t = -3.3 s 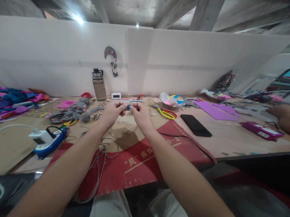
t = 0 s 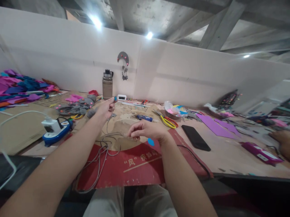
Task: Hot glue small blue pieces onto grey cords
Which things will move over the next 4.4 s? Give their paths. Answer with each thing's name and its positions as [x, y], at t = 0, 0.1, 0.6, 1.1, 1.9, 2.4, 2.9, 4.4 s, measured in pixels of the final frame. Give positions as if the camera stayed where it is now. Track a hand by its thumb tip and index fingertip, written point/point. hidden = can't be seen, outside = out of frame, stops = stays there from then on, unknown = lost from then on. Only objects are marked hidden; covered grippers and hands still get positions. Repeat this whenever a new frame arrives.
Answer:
grey cord with small blue piece: [116, 99] [116, 99] [117, 100] [117, 100] [122, 105] [135, 124] [127, 127] [132, 111]
left hand: [114, 98]/[114, 99] [114, 99]/[115, 99] [115, 99]/[116, 99] [116, 99]/[117, 100] [122, 104]/[121, 105] [137, 123]/[135, 124] [134, 121]/[134, 122] [132, 109]/[131, 110]
right hand: [132, 135]/[129, 137] [133, 133]/[130, 134] [134, 133]/[133, 134] [129, 132]/[124, 133] [135, 119]/[132, 118] [141, 111]/[140, 109] [131, 128]/[130, 129] [119, 148]/[118, 154]

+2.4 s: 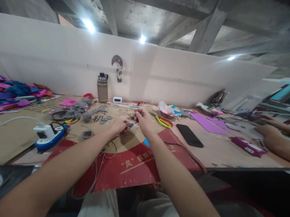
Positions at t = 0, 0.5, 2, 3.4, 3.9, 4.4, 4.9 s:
grey cord with small blue piece: [131, 125] [123, 128] [128, 113] [126, 108] [128, 107] [128, 108] [121, 104]
left hand: [133, 124]/[131, 125] [130, 123]/[130, 123] [128, 110]/[127, 112] [126, 107]/[125, 109] [127, 107]/[127, 108] [128, 108]/[128, 109] [121, 104]/[121, 104]
right hand: [136, 112]/[135, 110] [127, 129]/[126, 131] [115, 150]/[114, 156] [133, 111]/[134, 115] [126, 109]/[127, 109] [128, 112]/[129, 110] [135, 113]/[134, 114]

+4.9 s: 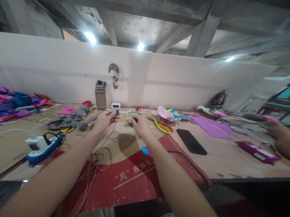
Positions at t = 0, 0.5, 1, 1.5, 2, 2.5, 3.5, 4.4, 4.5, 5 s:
blue hot glue gun: [139, 127] [137, 126] [134, 111] [130, 114] [130, 114] [129, 114] [130, 114] [135, 112] [137, 113] [141, 120]
right hand: [131, 120]/[131, 122] [138, 131]/[140, 129] [134, 121]/[132, 115] [132, 123]/[129, 120] [129, 122]/[129, 116] [129, 122]/[128, 117] [130, 121]/[130, 117] [134, 119]/[134, 116] [135, 119]/[136, 118] [131, 119]/[134, 118]

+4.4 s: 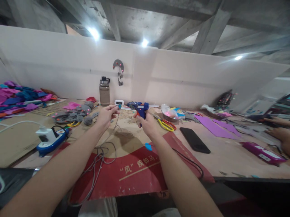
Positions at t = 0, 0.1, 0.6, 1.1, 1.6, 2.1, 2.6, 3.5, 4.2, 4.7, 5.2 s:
blue hot glue gun: [140, 108] [142, 109] [146, 116] [149, 123] stops
grey cord with small blue piece: [120, 107] [119, 107] [127, 111] [129, 111] [129, 112] [129, 114] [130, 115] [129, 116] [132, 118] [131, 118] [131, 120]
left hand: [119, 107]/[119, 106] [119, 107]/[118, 106] [126, 111]/[126, 110] [128, 111]/[128, 111] [128, 111]/[128, 112] [129, 112]/[129, 114] [131, 114]/[130, 115] [132, 115]/[130, 117] [128, 111]/[132, 114] [126, 109]/[126, 116] [133, 118]/[131, 120]
right hand: [138, 115]/[138, 113] [140, 116]/[140, 114] [135, 115]/[138, 114] [129, 113]/[131, 113] [130, 113]/[130, 115] [131, 113]/[132, 116] [133, 114]/[132, 115] [131, 116]/[130, 116] [135, 116]/[134, 118] stops

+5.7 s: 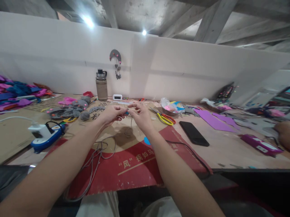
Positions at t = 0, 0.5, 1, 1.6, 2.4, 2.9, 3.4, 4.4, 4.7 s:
blue hot glue gun: hidden [149, 117] [149, 117] [149, 117] [149, 117] [149, 117] [149, 117] [141, 104] [139, 100]
grey cord with small blue piece: [127, 113] [128, 114] [128, 111] [127, 110] [111, 96] [122, 102] [124, 104] [118, 99] [116, 99]
left hand: [128, 109]/[126, 113] [129, 112]/[127, 115] [129, 110]/[127, 111] [128, 110]/[127, 109] [110, 96]/[110, 95] [121, 102]/[122, 101] [123, 103]/[123, 103] [117, 99]/[117, 99] [115, 99]/[115, 99]
right hand: [129, 110]/[129, 107] [130, 110]/[130, 113] [128, 112]/[128, 108] [131, 110]/[130, 112] [140, 112]/[141, 115] [127, 110]/[128, 108] [122, 116]/[119, 120] unknown

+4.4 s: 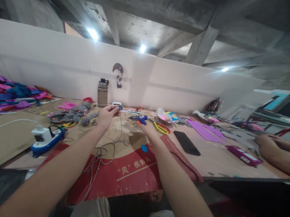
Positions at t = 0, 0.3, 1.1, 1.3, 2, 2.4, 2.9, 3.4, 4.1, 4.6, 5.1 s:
blue hot glue gun: [141, 113] [139, 110] [135, 112] [136, 112] [135, 113] [134, 113] [135, 113] [141, 110] [148, 127] stops
grey cord with small blue piece: [121, 107] [118, 107] [119, 109] [120, 108] [121, 109] [120, 109] [121, 109] [121, 109] [125, 111] [127, 113] [128, 116]
left hand: [120, 107]/[120, 107] [118, 107]/[118, 107] [120, 108]/[119, 108] [120, 108]/[119, 108] [120, 109]/[120, 109] [121, 108]/[120, 108] [121, 109]/[120, 108] [121, 108]/[120, 109] [123, 111]/[124, 110] [127, 113]/[128, 112] [128, 115]/[129, 116]

